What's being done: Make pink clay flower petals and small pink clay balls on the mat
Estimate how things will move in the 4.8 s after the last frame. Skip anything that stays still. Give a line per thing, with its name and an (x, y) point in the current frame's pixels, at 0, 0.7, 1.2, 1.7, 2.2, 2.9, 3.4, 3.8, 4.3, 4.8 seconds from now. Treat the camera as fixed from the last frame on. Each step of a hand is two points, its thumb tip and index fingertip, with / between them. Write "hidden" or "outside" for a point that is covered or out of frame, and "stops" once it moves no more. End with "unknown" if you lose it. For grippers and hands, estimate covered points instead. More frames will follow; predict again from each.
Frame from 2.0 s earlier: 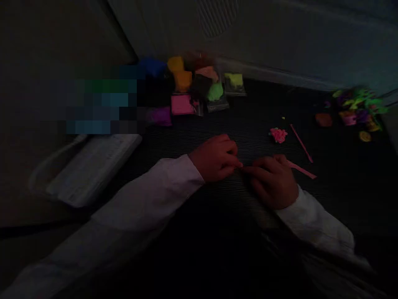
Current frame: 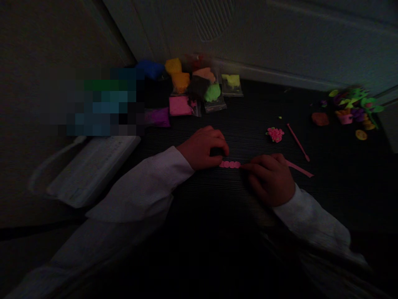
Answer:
left hand: (222, 157)/(228, 155) (225, 161)/(228, 156) (228, 160)/(232, 144) (229, 162)/(232, 143) (231, 163)/(232, 144) (227, 159)/(229, 154) (222, 166)/(228, 162) (225, 168)/(230, 163) (235, 164)/(233, 145) (240, 163)/(241, 141)
right hand: (250, 175)/(242, 167) (251, 172)/(244, 164) (230, 184)/(220, 170) (226, 183)/(220, 170) (249, 164)/(243, 156) (264, 154)/(258, 148) (265, 156)/(258, 150) (264, 157)/(257, 150) (256, 168)/(249, 160) (251, 179)/(244, 165)

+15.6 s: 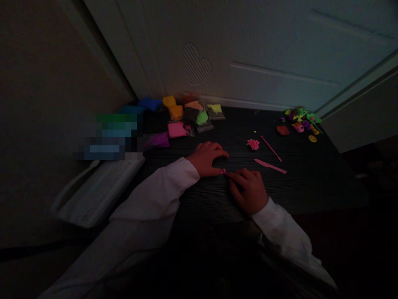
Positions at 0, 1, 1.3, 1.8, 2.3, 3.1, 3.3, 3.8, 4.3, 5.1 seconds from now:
right hand: (232, 183)/(226, 174) (231, 184)/(224, 174) (232, 182)/(226, 173) (231, 183)/(226, 174) (231, 183)/(225, 174) (227, 186)/(221, 173) (227, 187)/(220, 173) (228, 183)/(222, 174) (227, 183)/(221, 174) (223, 185)/(216, 173)

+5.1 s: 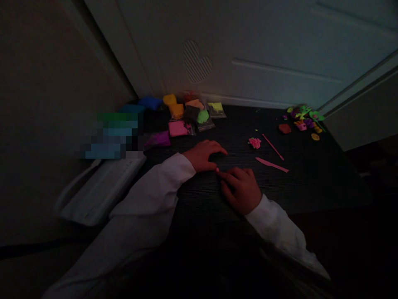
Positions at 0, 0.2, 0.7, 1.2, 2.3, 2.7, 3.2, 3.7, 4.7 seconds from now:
pink clay petal piece: (217, 170) (216, 170) (217, 171) (213, 170) (284, 197) (288, 214) (313, 239) (235, 157) hidden
left hand: (217, 167)/(227, 155) (217, 167)/(227, 154) (214, 160)/(226, 152) (214, 161)/(226, 152) (250, 178)/(260, 167) (277, 217)/(297, 211) (307, 241)/(315, 239) (233, 165)/(228, 157) unknown
right hand: (224, 184)/(217, 172) (222, 185)/(215, 173) (227, 179)/(222, 174) (222, 183)/(215, 173) (287, 204)/(300, 197) (288, 221)/(304, 216) (300, 237)/(329, 230) (279, 161)/(276, 156) unknown

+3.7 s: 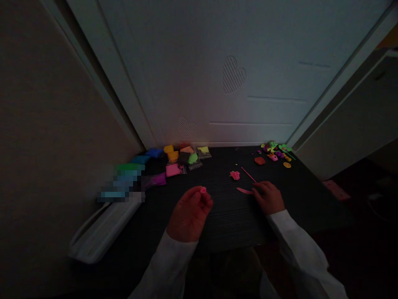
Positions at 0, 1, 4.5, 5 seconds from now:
pink clay petal piece: (203, 190) (203, 126) (198, 120) (198, 122)
thin pink sculpting stick: (250, 176) (306, 94) hidden hidden
left hand: (200, 196)/(198, 190) (203, 129)/(200, 122) (197, 120)/(192, 118) (196, 120)/(195, 122)
right hand: (254, 190)/(253, 185) (274, 120)/(269, 108) unknown

